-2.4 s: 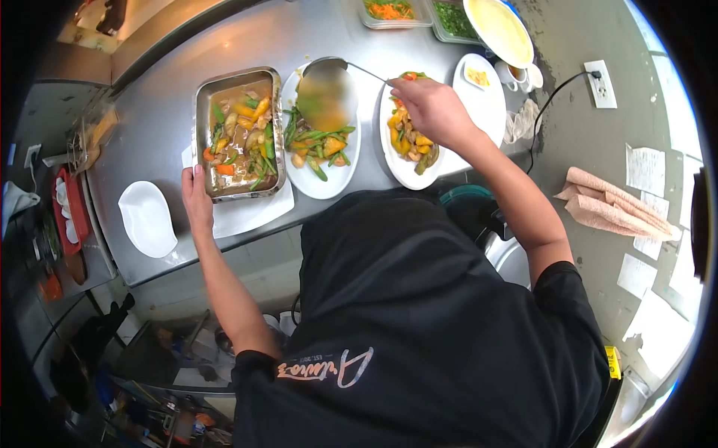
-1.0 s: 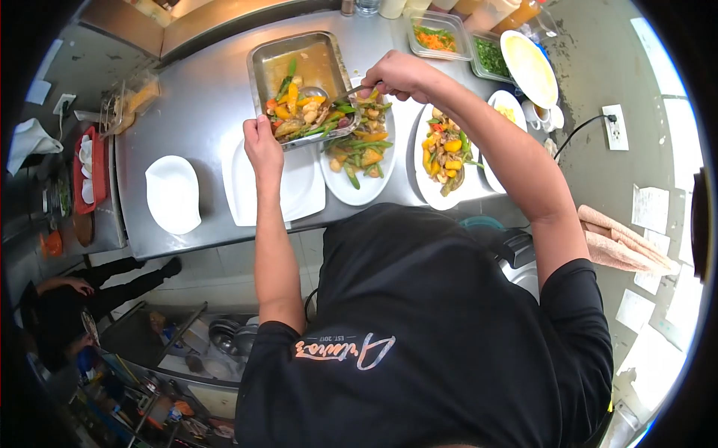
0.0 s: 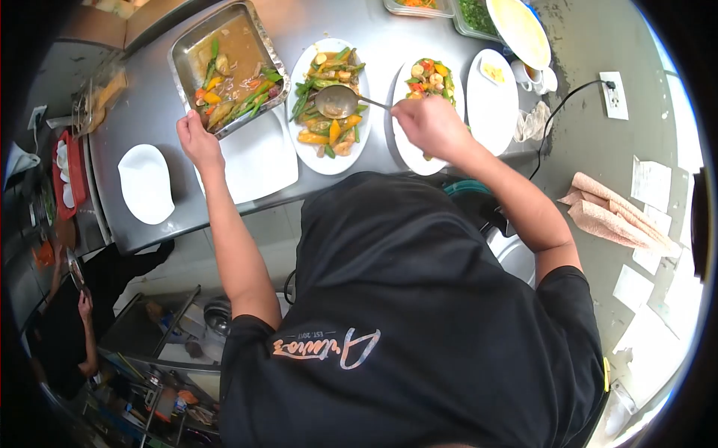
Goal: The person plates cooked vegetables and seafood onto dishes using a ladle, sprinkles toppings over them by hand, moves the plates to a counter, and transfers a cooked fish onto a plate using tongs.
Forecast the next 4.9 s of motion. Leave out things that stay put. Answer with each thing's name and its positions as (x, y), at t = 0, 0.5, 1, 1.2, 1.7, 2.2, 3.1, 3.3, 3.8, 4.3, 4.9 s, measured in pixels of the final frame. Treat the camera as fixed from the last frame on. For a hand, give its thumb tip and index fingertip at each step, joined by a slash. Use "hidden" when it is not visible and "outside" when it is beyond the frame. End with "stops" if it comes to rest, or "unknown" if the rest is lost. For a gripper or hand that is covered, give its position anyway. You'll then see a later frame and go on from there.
rectangular steel pan: (228, 69) (287, 49) (390, 27) (401, 26) (398, 33) (352, 39) (250, 35) (247, 43) (242, 60) (298, 14) (318, 26)
metal ladle: (338, 102) (360, 14) outside (411, 18) (411, 40) (464, 102) (455, 84) (425, 64) (352, 30) (340, 14) (330, 31)
left hand: (190, 112)/(198, 115) (229, 78)/(238, 82) (333, 33)/(330, 46) (349, 23)/(343, 37) (342, 29)/(339, 44) (294, 47)/(299, 56) (195, 74)/(204, 76) (193, 84)/(201, 85) (191, 108)/(202, 111) (242, 37)/(245, 49) (259, 46)/(263, 59)
right hand: (399, 114)/(401, 117) (460, 46)/(447, 49) (472, 42)/(473, 38) (462, 52)/(464, 61) (477, 51)/(468, 55) (517, 128)/(508, 129) (505, 119)/(500, 120) (484, 93)/(478, 95) (418, 57)/(416, 54) (390, 60)/(384, 48) (406, 24)/(401, 34)

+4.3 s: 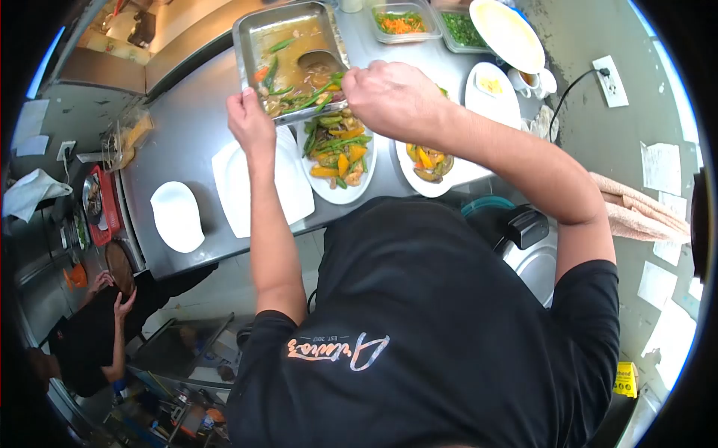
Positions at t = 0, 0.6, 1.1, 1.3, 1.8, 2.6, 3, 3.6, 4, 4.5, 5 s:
rectangular steel pan: (292, 63) (312, 70) (241, 114) (225, 136) (241, 120) (352, 48) (353, 56) (284, 82) (253, 84) (290, 80) (296, 72)
metal ladle: (319, 64) (319, 76) (334, 86) (335, 105) (344, 82) (351, 58) (348, 75) (452, 108) (454, 83) (304, 41) (320, 93)
left hand: (247, 88)/(252, 99) (264, 94)/(270, 105) (206, 152)/(214, 156) (195, 180)/(203, 181) (207, 164)/(215, 165) (306, 55)/(306, 69) (301, 65)/(303, 78) (233, 114)/(242, 116) (209, 127)/(218, 127) (239, 117)/(249, 121) (250, 95)/(255, 106)
right hand: (369, 97)/(363, 87) (383, 59)/(381, 69) (390, 73)/(389, 79) (381, 98)/(385, 101) (400, 83)/(401, 88) (395, 62)/(402, 72) (417, 66)/(410, 76) (499, 141)/(497, 140) (506, 133)/(503, 122) (390, 58)/(373, 42) (361, 81)/(373, 85)

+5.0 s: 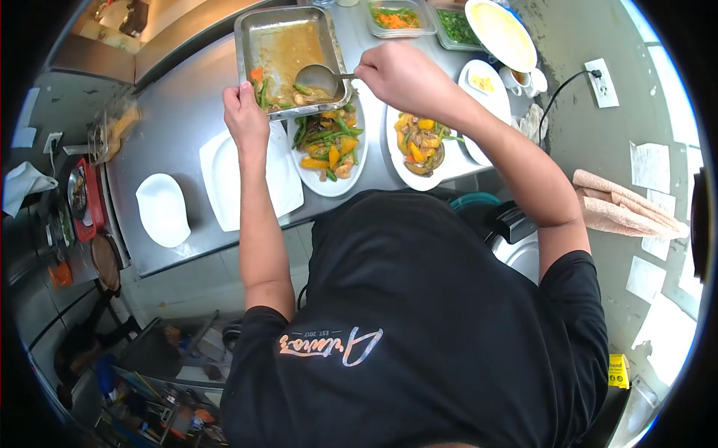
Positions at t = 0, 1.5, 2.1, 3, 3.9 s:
rectangular steel pan: (292, 60) (285, 77) (277, 66) (417, 54) (459, 72)
metal ladle: (317, 81) (350, 75) (457, 123) (448, 87) (477, 105)
left hand: (243, 83)/(248, 94) (237, 111)/(247, 113) (224, 103)/(234, 105) (368, 66)/(360, 65) (409, 72)/(401, 67)
right hand: (360, 70)/(371, 75) (436, 76)/(431, 85) (502, 160)/(497, 151) (502, 131)/(491, 108) (521, 169)/(515, 137)

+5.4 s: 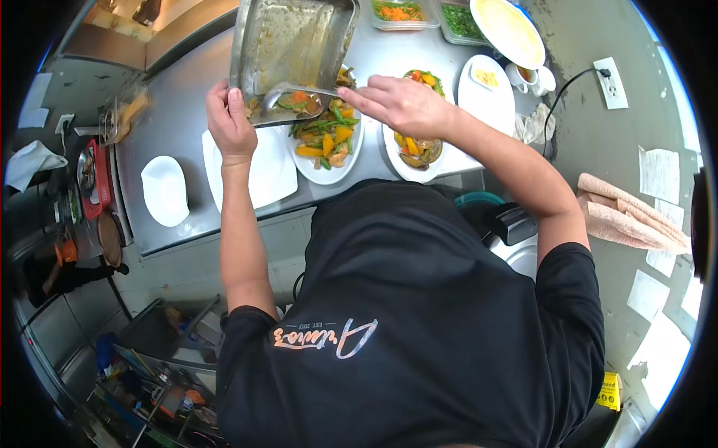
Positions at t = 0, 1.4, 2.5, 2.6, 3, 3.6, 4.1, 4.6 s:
rectangular steel pan: (292, 56) (286, 70) (235, 57) (225, 65) (200, 76) (188, 85) stops
metal ladle: (283, 99) (305, 103) outside (317, 16) (272, 47) (182, 72) stops
left hand: (234, 91)/(233, 90) (237, 113)/(229, 114) (197, 88)/(205, 91) (191, 97)/(200, 99) (177, 106)/(184, 103) (163, 118)/(160, 120) (288, 86)/(284, 95) (305, 89)/(294, 105)
right hand: (378, 109)/(341, 89) (396, 142)/(362, 114) (424, 12)/(414, 30) (422, 28)/(414, 44) (340, 46)/(332, 51) (264, 84)/(259, 74) (467, 151)/(469, 158) (457, 148)/(451, 143)

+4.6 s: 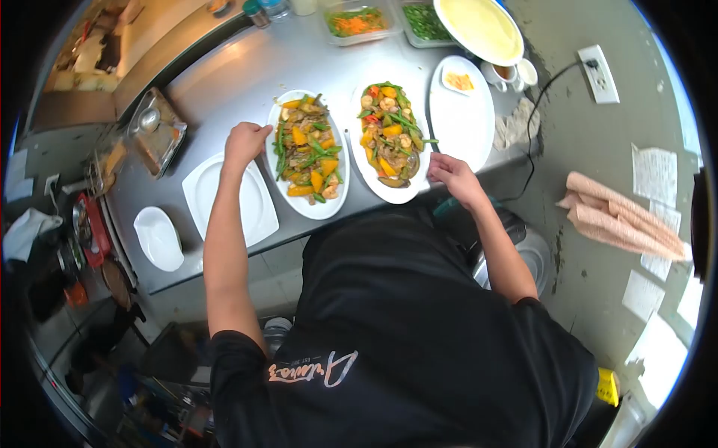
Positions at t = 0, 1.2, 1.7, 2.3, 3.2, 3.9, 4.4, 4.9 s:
clear tub of golden crispy topping: hidden (108, 167) (108, 167) (110, 159) (156, 172) (310, 148) (300, 134) (295, 106)
left hand: (270, 127)/(263, 144) (318, 322)/(313, 317) (267, 324)/(268, 321) (260, 350)/(262, 348) (246, 321)/(250, 319) (281, 306)/(283, 306) (274, 274)/(277, 271) (276, 285)/(279, 286)
right hand: (433, 167)/(427, 160) (196, 433)/outside (111, 306)/(107, 297) (112, 149)/(120, 143) (179, 149)/(193, 138) (345, 138)/(344, 122) (333, 120)/(327, 99) (323, 95)/(319, 75)

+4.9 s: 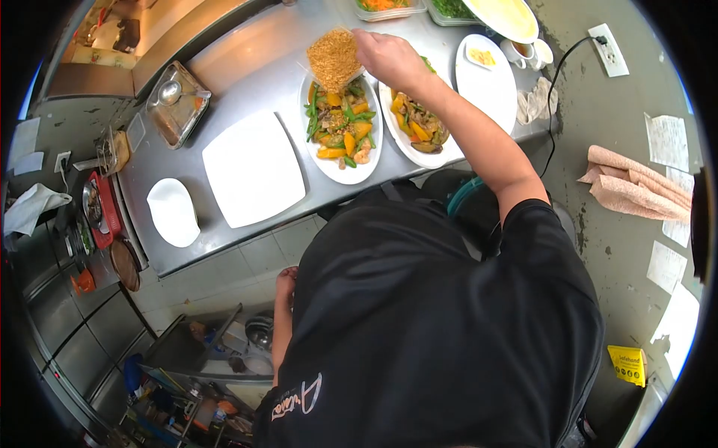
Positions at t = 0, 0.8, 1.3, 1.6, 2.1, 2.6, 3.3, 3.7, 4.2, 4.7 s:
clear tub of golden crispy topping: (333, 58) (385, 30) (454, 74) (456, 57) (424, 31) (152, 146) (145, 179) stops
left hand: (295, 266)/(298, 267) (287, 262)/(291, 260) (289, 258)/(290, 258) (285, 248)/(287, 246) (294, 264)/(296, 263) (282, 274)/(287, 271) (253, 288)/(258, 290) (152, 213)/(157, 211) (163, 137)/(160, 124) (266, 186)/(273, 182)
right hand: (359, 53)/(355, 34) (421, 21)/(418, 12) (484, 81)/(485, 64) (483, 63)/(486, 50) (454, 33)/(454, 30) (163, 130)/(169, 129) (163, 126)/(162, 122) (151, 134)/(145, 139) (123, 397)/(104, 394) (465, 178)/(457, 189)

